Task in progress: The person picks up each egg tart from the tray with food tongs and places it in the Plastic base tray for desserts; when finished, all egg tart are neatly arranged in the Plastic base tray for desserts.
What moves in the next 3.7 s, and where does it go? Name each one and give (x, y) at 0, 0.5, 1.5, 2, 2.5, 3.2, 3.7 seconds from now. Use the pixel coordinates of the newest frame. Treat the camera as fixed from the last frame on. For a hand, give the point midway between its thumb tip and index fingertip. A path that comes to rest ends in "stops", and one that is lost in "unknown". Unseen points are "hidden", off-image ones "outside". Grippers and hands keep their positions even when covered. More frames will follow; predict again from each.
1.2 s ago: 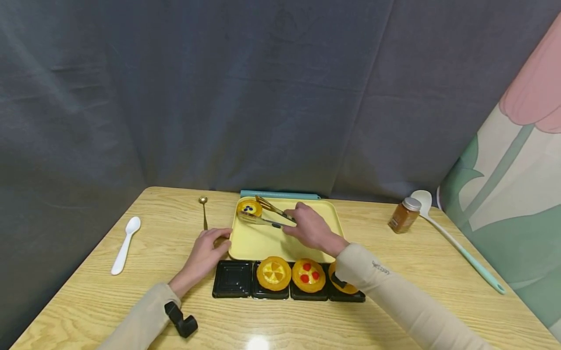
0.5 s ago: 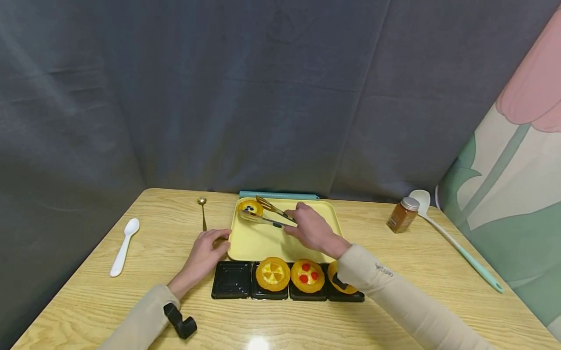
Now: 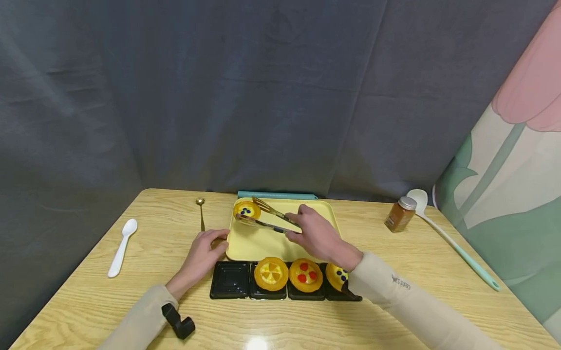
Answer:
metal food tongs: (275, 220) (275, 232) (273, 269) (273, 276) (276, 274) (328, 243) (374, 237)
blueberry egg tart: (246, 211) (243, 223) (235, 264) (232, 274) stops
right hand: (293, 225) (297, 238) (297, 272) (292, 278) (299, 276) (350, 254) (391, 248)

